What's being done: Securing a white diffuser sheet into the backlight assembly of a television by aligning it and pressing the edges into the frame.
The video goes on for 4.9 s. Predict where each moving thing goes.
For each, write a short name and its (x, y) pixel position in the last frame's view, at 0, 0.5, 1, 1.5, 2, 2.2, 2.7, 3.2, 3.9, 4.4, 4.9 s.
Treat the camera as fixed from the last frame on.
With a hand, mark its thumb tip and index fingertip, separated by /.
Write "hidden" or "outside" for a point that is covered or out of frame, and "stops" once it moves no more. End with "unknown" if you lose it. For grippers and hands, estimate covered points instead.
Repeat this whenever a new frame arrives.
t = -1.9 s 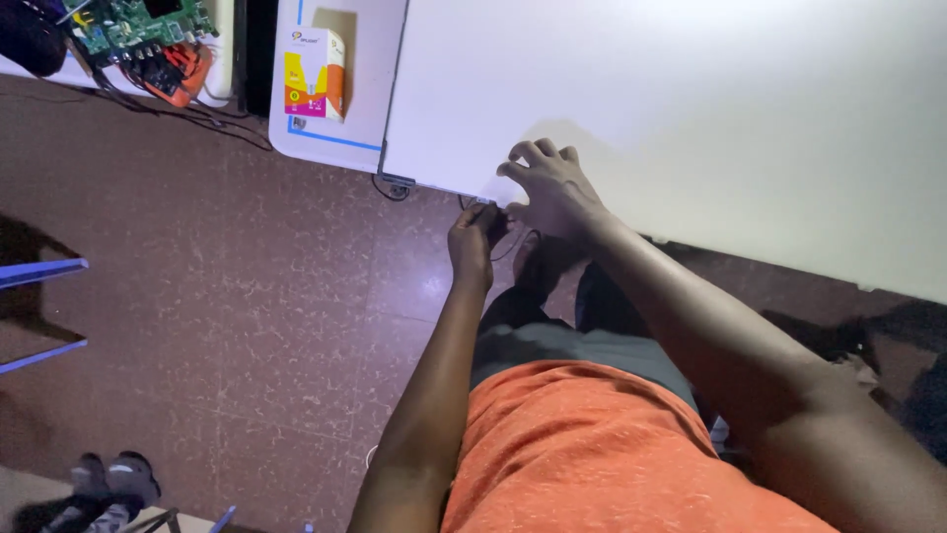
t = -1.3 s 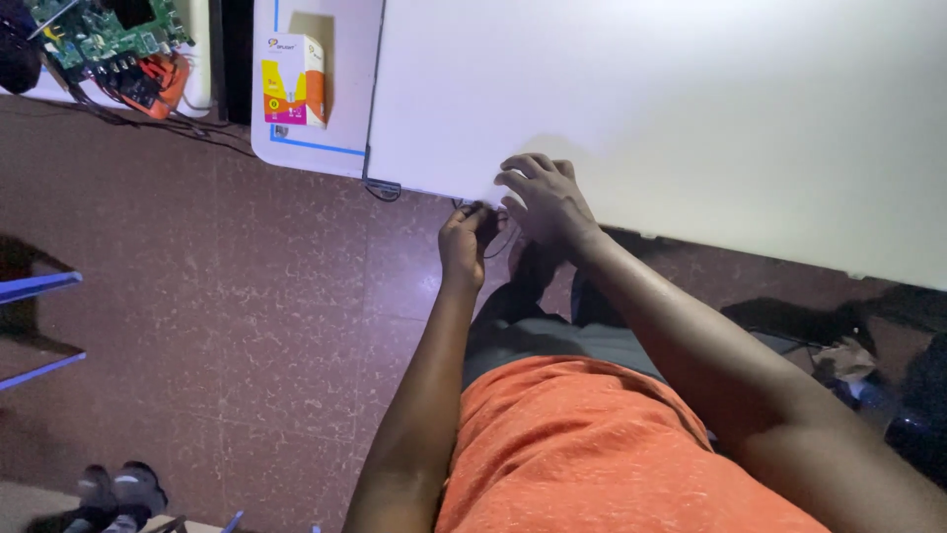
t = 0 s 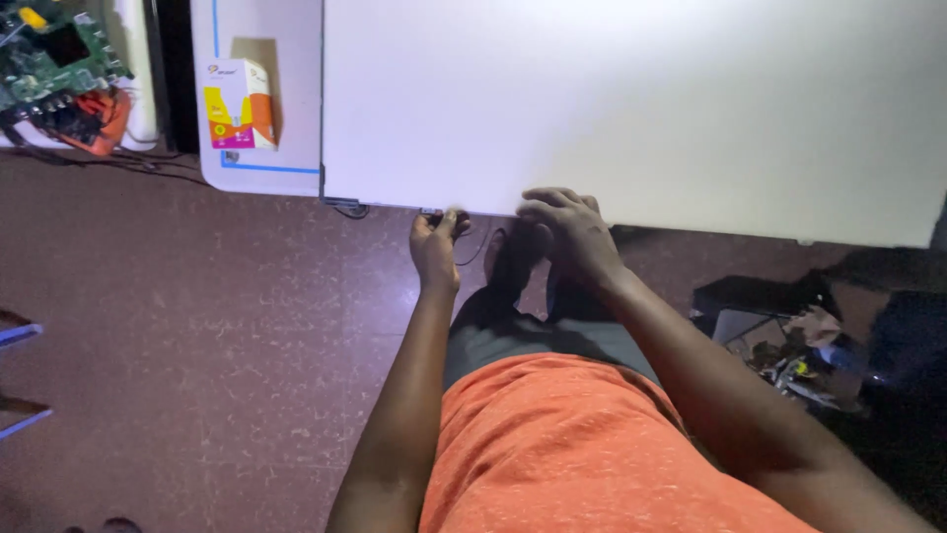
white diffuser sheet: (636, 89) (645, 90) (652, 104) (654, 113) (637, 95) (633, 83) (627, 68) (648, 66) (673, 53) (667, 54) (666, 45)
left hand: (454, 210)/(446, 209) (455, 212)/(445, 212) (591, 224)/(586, 220) (605, 217)/(595, 217) (603, 216)/(590, 216) (600, 221)/(585, 219) (599, 223)/(589, 222) (623, 228)/(610, 230) (667, 227)/(704, 195) (675, 233)/(720, 202) (702, 234)/(729, 202)
right hand: (539, 229)/(522, 215) (607, 223)/(617, 233) (617, 214)/(623, 231) (631, 209)/(622, 225) (752, 218)/(751, 233) (760, 221)/(761, 238) (806, 234)/(808, 234) (819, 232)/(821, 234) (857, 214)/(859, 208) (833, 233)/(844, 224) (831, 218)/(840, 224)

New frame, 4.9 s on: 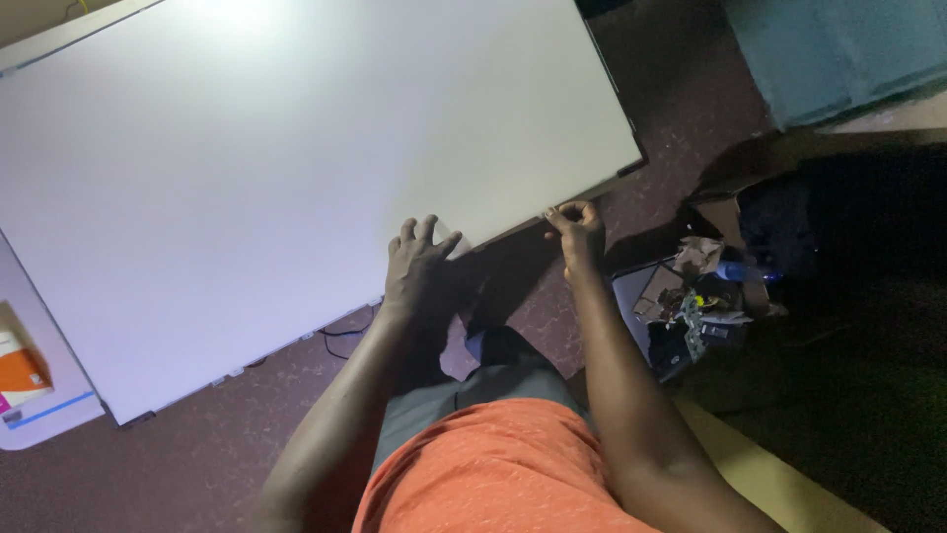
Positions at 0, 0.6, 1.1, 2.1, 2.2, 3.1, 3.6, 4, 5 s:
white diffuser sheet: (311, 155) (317, 152) (345, 145) (357, 175) (358, 177) (364, 179) (362, 175) (331, 186) (316, 171)
left hand: (452, 274)/(460, 236) (441, 265)/(446, 232) (363, 329)/(357, 321) (381, 290)/(379, 292) (383, 293)/(379, 292) (378, 292)/(382, 290) (383, 291)/(389, 293) (363, 321)/(364, 314) (382, 304)/(386, 294)
right hand: (547, 208)/(561, 207) (545, 206)/(572, 182) (545, 202)/(560, 187) (548, 202)/(563, 199) (547, 202)/(561, 198) (547, 200)/(567, 198) (534, 210)/(551, 217) (388, 297)/(378, 288) (370, 295)/(363, 294)

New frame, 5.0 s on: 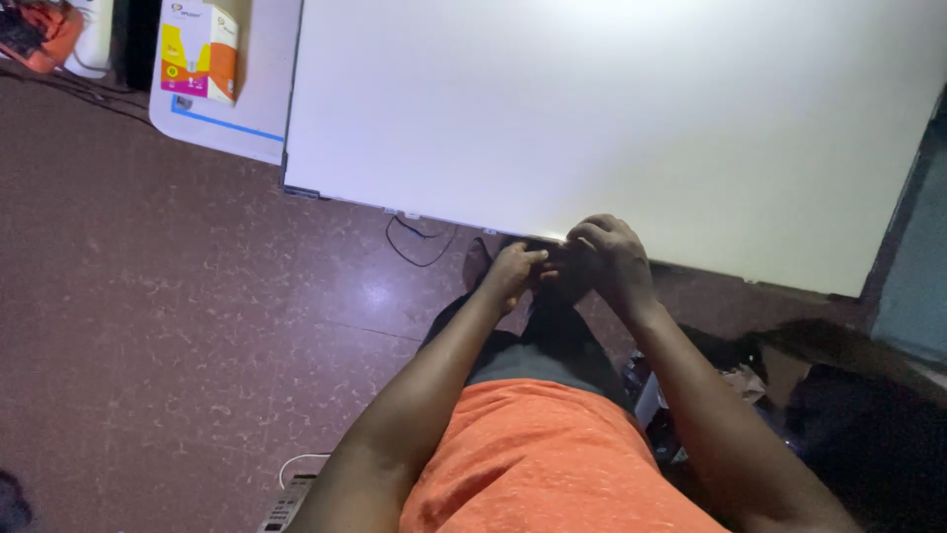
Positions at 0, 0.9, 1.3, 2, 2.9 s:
white diffuser sheet: (614, 104) (622, 122) (629, 121) (634, 89) (601, 77)
left hand: (552, 251)/(552, 243) (556, 252)/(547, 238) (554, 253)/(546, 237) (552, 237)/(544, 238) (499, 255)/(510, 256)
right hand: (574, 242)/(570, 237) (574, 241)/(574, 235) (578, 249)/(572, 237) (727, 244)/(722, 218) outside

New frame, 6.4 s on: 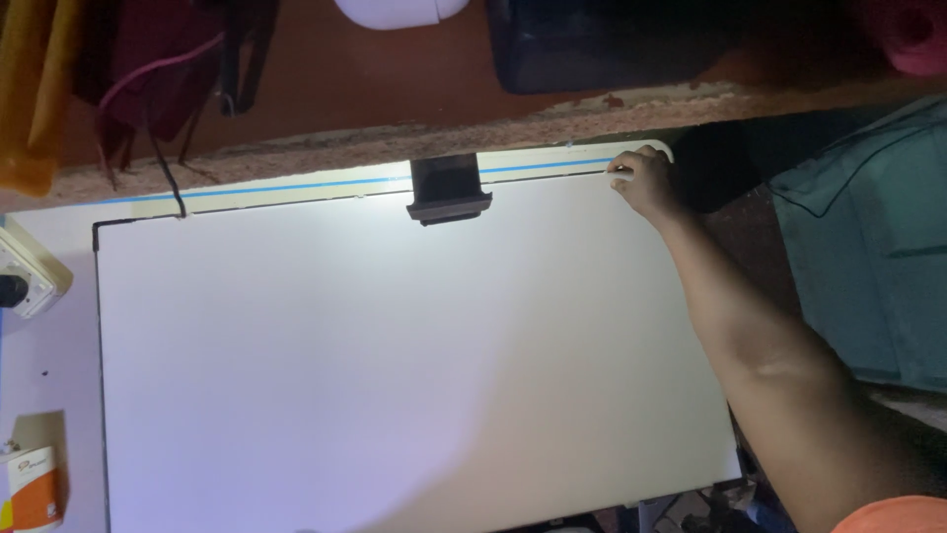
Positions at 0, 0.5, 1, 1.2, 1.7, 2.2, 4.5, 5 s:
white diffuser sheet: (400, 355) (406, 354) (431, 351) (442, 354) (449, 344) (406, 358) (459, 337) (436, 330)
television backlight frame: (400, 358) (400, 358) (400, 358) (400, 358) (400, 358) (400, 358) (454, 356) (433, 348)
right hand: (613, 179)/(609, 166) (611, 175)/(607, 165) (610, 174)/(607, 172) (594, 190)/(606, 182) (492, 235)/(484, 202) (240, 252)/(194, 220) unknown

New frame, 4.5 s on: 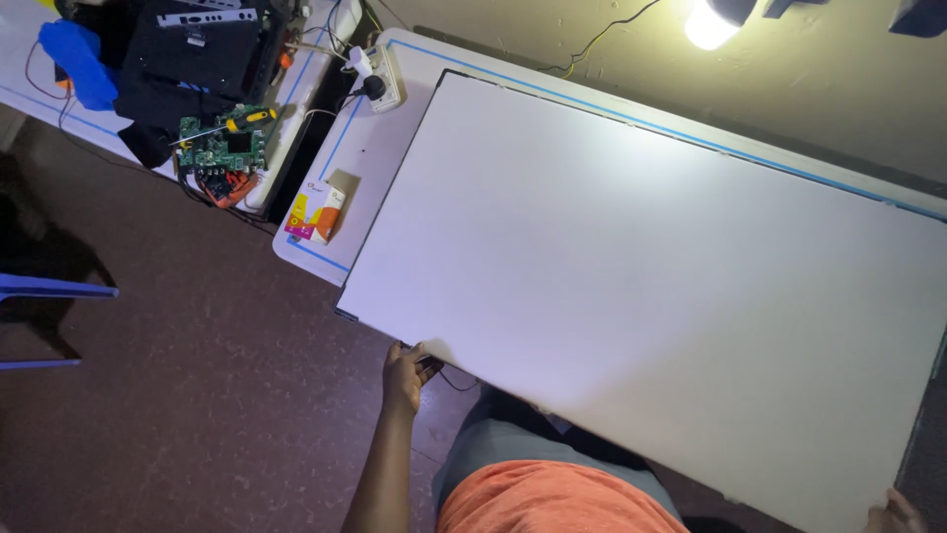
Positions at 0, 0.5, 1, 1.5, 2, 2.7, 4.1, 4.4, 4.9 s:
white diffuser sheet: (644, 281) (624, 262) (633, 262) (632, 260) (616, 255) (608, 261) (585, 285) (559, 278) (552, 271)
television backlight frame: (644, 284) (624, 274) (633, 273) (631, 264) (612, 254) (599, 242) stops
left hand: (420, 343)/(411, 337) (436, 343)/(431, 341) (429, 326)/(425, 325) (456, 346)/(459, 348) (472, 361)/(473, 376) (505, 261)/(508, 234) (581, 194)/(577, 168) stops

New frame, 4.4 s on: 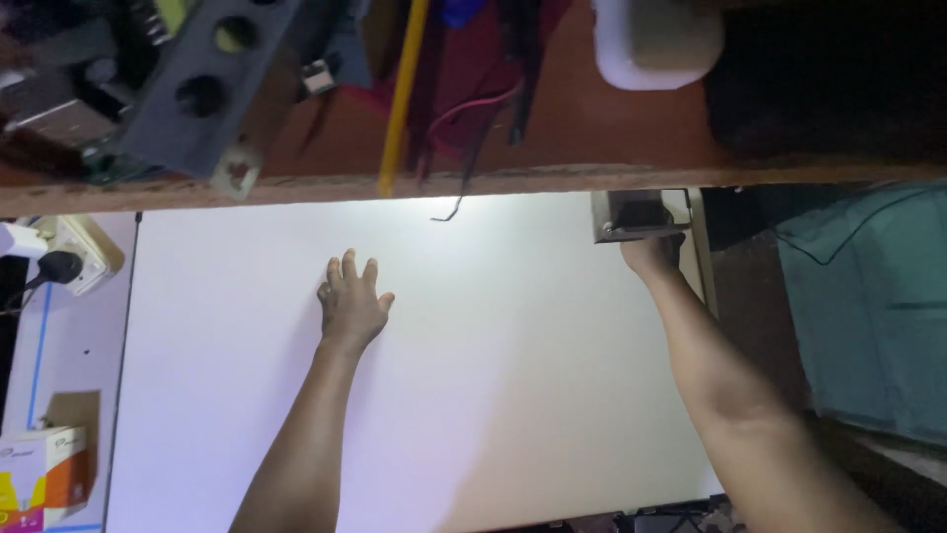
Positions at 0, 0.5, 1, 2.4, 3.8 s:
white diffuser sheet: (414, 355) (403, 354) (394, 338) (486, 312) (486, 312)
left hand: (389, 295)/(372, 265) (393, 293)/(375, 265) (392, 298)/(375, 267) outside outside
right hand: (632, 222)/(637, 207) (677, 284)/(686, 265) (686, 465)/(706, 439) (566, 509)/(558, 468) outside

